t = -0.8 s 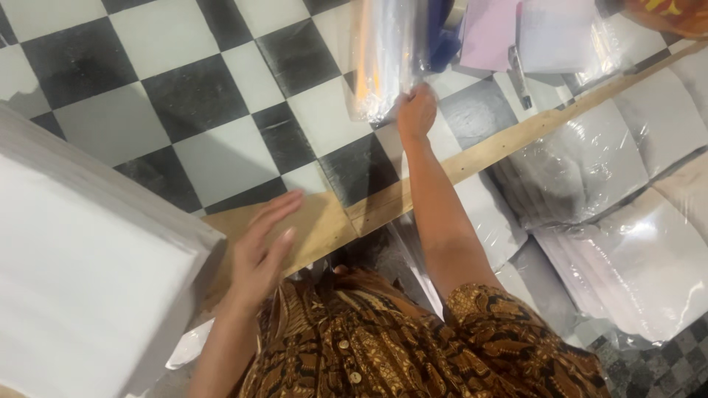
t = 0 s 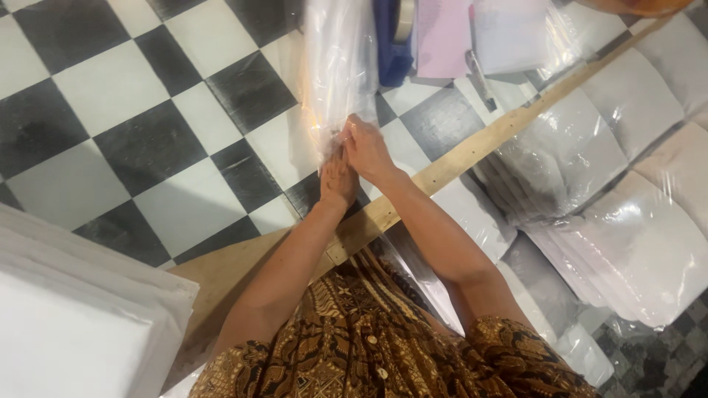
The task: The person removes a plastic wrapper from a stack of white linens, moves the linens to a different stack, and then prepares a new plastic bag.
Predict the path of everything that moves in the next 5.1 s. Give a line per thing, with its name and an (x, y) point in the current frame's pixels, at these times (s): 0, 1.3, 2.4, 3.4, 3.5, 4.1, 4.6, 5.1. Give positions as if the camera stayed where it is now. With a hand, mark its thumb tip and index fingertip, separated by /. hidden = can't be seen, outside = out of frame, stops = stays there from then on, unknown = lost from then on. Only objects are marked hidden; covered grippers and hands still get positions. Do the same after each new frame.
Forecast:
pack of clear plastic bags: (335, 75) (306, 72) (297, 155) stops
single clear plastic bag: hidden (431, 201) outside outside outside outside outside outside
left hand: (352, 167)/(350, 144) (319, 119)/(300, 89) outside outside outside outside outside outside
right hand: (346, 134)/(347, 131) (566, 210)/(563, 218) (301, 341)/(272, 326) outside outside outside outside outside

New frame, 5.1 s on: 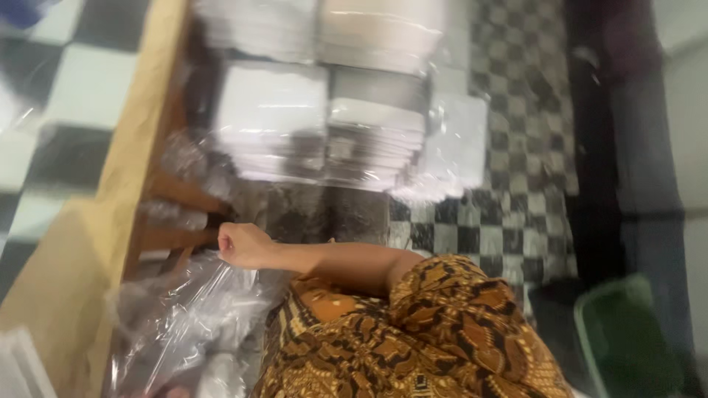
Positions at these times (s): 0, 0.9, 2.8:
single clear plastic bag: (188, 323) (215, 231) outside
left hand: (213, 341)/(221, 339) (197, 303)/(199, 291) unknown
right hand: (215, 266)/(220, 251) (195, 174)/(194, 173) outside

